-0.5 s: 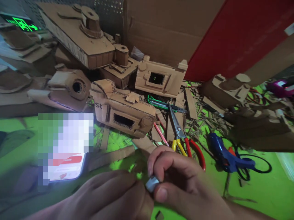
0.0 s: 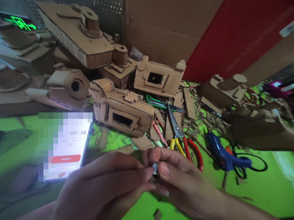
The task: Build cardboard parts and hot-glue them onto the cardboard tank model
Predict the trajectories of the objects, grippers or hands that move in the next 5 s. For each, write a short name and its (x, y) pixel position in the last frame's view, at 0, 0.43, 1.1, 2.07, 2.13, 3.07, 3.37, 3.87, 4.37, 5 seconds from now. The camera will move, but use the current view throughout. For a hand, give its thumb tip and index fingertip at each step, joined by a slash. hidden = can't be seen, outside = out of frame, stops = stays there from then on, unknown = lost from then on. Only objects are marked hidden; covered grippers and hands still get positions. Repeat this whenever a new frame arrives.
small rolled cardboard tube with white label: (155, 170) (155, 170) (151, 163) (151, 166) (151, 166) (149, 169) (149, 165) (148, 163) (151, 164) (151, 164)
right hand: (159, 171)/(156, 169) (160, 166)/(159, 171) (151, 171)/(155, 167) (150, 184)/(156, 179) (149, 181)/(157, 177) (146, 176)/(157, 175) (147, 174)/(155, 173) (145, 170)/(157, 172) (152, 174)/(162, 171) (147, 173)/(160, 170)

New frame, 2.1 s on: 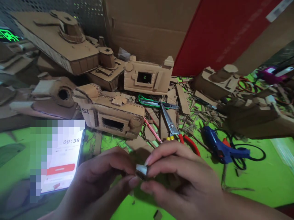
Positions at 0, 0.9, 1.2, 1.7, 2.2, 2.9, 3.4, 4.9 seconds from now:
small rolled cardboard tube with white label: (142, 171) (139, 174) (140, 170) (139, 168) (141, 169) (141, 169) (138, 163) (143, 173)
right hand: (139, 187)/(145, 183) (136, 182)/(148, 180) (138, 180)/(145, 179) (137, 175)/(148, 177) (140, 181)/(152, 175) (136, 180)/(151, 174) (247, 156)/(226, 141) unknown

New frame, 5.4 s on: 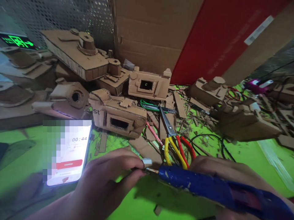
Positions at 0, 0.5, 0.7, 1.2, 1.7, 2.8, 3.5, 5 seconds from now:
small rolled cardboard tube with white label: (147, 163) (147, 162) (148, 163) (148, 164) (144, 161) (142, 159) (144, 160) (141, 158)
blue hot glue gun: hidden (223, 190) (221, 192) (221, 194) (229, 164) (224, 135) (210, 144) (205, 143)
left hand: (139, 164)/(145, 171) (141, 163)/(145, 168) (140, 165)/(146, 170) (141, 166)/(146, 171) (136, 164)/(144, 165) (138, 166)/(144, 165) (139, 164)/(144, 163) (135, 164)/(140, 163)

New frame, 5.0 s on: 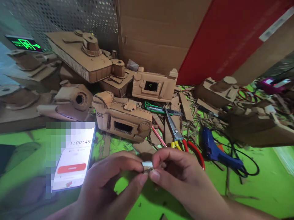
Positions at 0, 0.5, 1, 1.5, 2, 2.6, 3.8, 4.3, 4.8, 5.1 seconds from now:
small rolled cardboard tube with white label: (147, 166) (147, 168) (147, 167) (147, 165) (150, 167) (154, 170) (149, 166) (154, 172) (153, 172) (151, 167)
left hand: (141, 172)/(147, 172) (142, 172)/(147, 174) (142, 173)/(146, 175) (143, 173)/(147, 171) (151, 169)/(152, 172) (156, 172)/(160, 178) (147, 166)/(149, 168) (151, 169)/(152, 172) (152, 173)/(152, 175) (156, 171)/(153, 171)
right hand: (142, 186)/(153, 172) (139, 193)/(152, 174) (141, 189)/(153, 174) (141, 180)/(153, 174) (148, 177)/(154, 178) (156, 170)/(151, 167) (159, 174)/(158, 169) (165, 180)/(156, 178) (160, 180)/(156, 178) (156, 176)/(154, 171)

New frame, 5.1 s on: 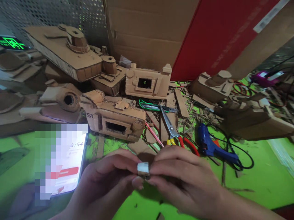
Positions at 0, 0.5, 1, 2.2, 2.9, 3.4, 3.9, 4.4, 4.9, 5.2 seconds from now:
small rolled cardboard tube with white label: (143, 170) (143, 164) (143, 163) (128, 147) (130, 148) (139, 158) (141, 159) (135, 155) (141, 161) (140, 162)
small flat cardboard piece: hidden hidden hidden hidden (146, 152) (146, 156) (147, 159) (143, 157) hidden hidden
left hand: (148, 174)/(145, 174) (145, 170)/(140, 167) (144, 172)/(139, 158) (128, 151)/(122, 145) (132, 152)/(128, 145) (137, 161)/(138, 152) (139, 165)/(138, 155) (136, 160)/(133, 150) (140, 165)/(136, 156) (136, 167)/(133, 167)
right hand: (149, 179)/(146, 174) (146, 173)/(141, 157) (147, 168)/(142, 159) (143, 176)/(135, 171) (147, 164)/(148, 152) (146, 171)/(145, 150) (146, 170)/(144, 152) (143, 173)/(142, 149) (143, 171)/(143, 167) (148, 167)/(143, 168)

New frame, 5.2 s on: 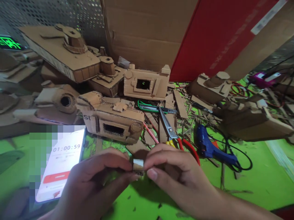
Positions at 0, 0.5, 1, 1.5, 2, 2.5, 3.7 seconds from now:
small rolled cardboard tube with white label: (138, 166) (143, 175) (143, 176) (143, 179) (143, 177) (139, 173) (138, 173)
left hand: (134, 171)/(131, 171) (131, 178)/(139, 188) (122, 180)/(133, 185) (129, 176)/(134, 184) (135, 180)/(140, 183) (135, 175)/(137, 181) (134, 179)/(137, 186)
right hand: (146, 171)/(141, 172) (148, 174)/(150, 178) (147, 182)/(149, 179) (144, 195)/(149, 179) (142, 190)/(147, 177) (137, 206)/(147, 182) (135, 187)/(145, 179)

